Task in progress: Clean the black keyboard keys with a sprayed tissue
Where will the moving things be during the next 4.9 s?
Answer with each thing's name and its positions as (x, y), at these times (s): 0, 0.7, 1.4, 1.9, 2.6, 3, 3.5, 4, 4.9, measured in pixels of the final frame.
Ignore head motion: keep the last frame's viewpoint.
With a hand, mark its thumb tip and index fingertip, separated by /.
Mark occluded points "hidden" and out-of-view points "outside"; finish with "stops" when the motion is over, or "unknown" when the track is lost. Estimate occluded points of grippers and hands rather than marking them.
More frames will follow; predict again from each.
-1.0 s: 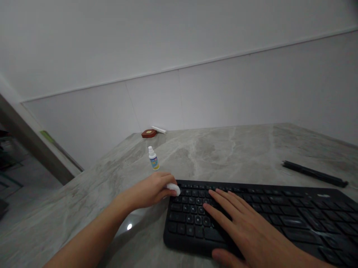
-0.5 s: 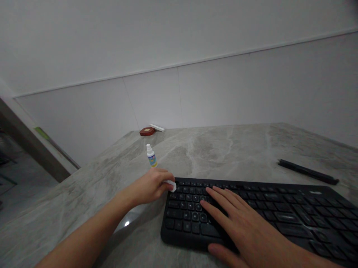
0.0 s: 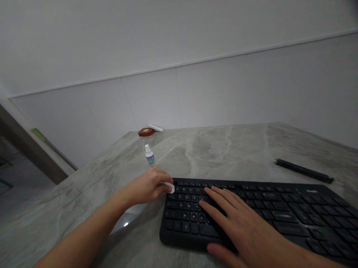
left hand: (172, 187)/(173, 191) (161, 188)/(175, 188) (168, 188)/(177, 187) (169, 190)/(176, 193) (169, 188)/(176, 195) (168, 187)/(175, 197) (167, 186)/(175, 192) (166, 186)/(174, 192) (162, 188)/(169, 195)

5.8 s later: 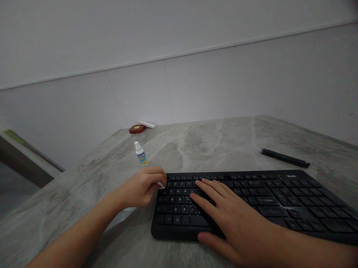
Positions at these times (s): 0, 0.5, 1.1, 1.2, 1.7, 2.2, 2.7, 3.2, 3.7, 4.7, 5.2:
crumpled white tissue: (161, 185) (163, 184) (164, 183) (161, 185) (166, 182) (164, 182) (166, 183) (168, 180) (167, 183) (167, 184) (168, 179)
left hand: (159, 184)/(167, 190) (159, 184)/(167, 189) (159, 183)/(167, 187) (158, 185)/(166, 192) (165, 185)/(173, 180) (161, 187)/(173, 180) (161, 189)/(177, 178) (163, 186)/(177, 174) (166, 186)/(178, 179) (168, 185)/(175, 185) (170, 181)/(173, 179)

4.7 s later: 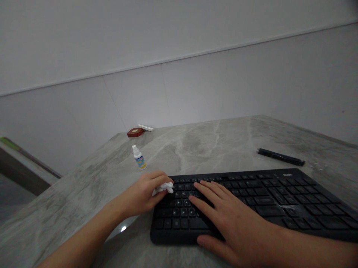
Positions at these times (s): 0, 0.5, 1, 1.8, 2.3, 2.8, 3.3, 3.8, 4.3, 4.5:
crumpled white tissue: (166, 188) (167, 182) (165, 184) (165, 185) (167, 183) (165, 184) (167, 180) (175, 184) stops
left hand: (166, 189)/(174, 188) (168, 185)/(171, 182) (169, 188)/(171, 187) (169, 188)/(171, 188) (169, 186)/(171, 186) (169, 187)/(170, 188) (169, 182)/(174, 178) (170, 186)/(179, 184) stops

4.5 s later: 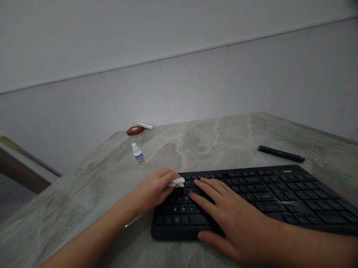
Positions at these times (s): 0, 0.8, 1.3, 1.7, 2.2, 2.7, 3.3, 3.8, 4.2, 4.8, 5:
crumpled white tissue: (178, 182) (168, 185) (172, 186) (174, 186) (174, 180) (170, 179) (173, 184) (170, 183) (173, 181) stops
left hand: (173, 184)/(180, 183) (170, 188)/(175, 189) (172, 186)/(180, 189) (173, 185)/(182, 189) (173, 182)/(180, 181) (169, 179)/(177, 177) (173, 181)/(179, 182) (171, 188)/(180, 181) (173, 184)/(179, 184) stops

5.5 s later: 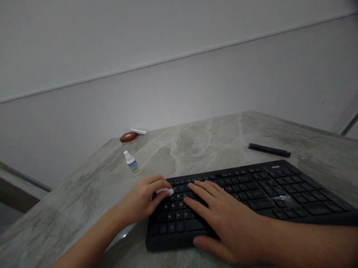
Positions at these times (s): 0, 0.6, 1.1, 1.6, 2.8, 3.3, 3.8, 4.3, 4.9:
crumpled white tissue: (167, 191) (169, 188) (175, 187) (174, 189) (176, 188) (175, 191) (173, 189) (167, 191) (173, 187)
left hand: (170, 191)/(175, 191) (170, 188)/(176, 188) (173, 188)/(179, 185) (174, 190)/(181, 189) (175, 188)/(179, 186) (177, 191)/(180, 189) (175, 190)/(179, 189) (171, 190)/(174, 192) (175, 187)/(180, 185)

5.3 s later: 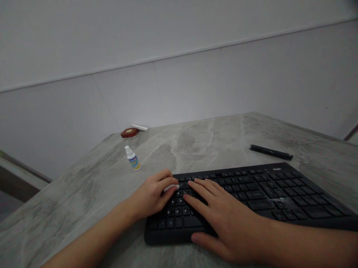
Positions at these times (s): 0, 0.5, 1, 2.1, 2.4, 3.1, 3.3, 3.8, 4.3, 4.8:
crumpled white tissue: (173, 187) (175, 187) (175, 185) (167, 174) (176, 181) (180, 187) (182, 187) (186, 175) (184, 179) (183, 182)
left hand: (175, 187)/(180, 187) (176, 186)/(181, 186) (177, 186)/(182, 186) (166, 174)/(170, 172) (173, 185)/(180, 179) (177, 188)/(185, 186) (171, 192)/(187, 184) (162, 180)/(173, 175) (167, 181)/(175, 180) (167, 181)/(176, 181)
right hand: (196, 241)/(184, 198) (196, 240)/(184, 198) (195, 240)/(184, 198) (196, 242)/(184, 199) (195, 241)/(185, 198) (196, 241)/(184, 196) (196, 215)/(184, 185) (187, 182)/(181, 175) (183, 185)/(187, 186) (183, 187)/(186, 187)

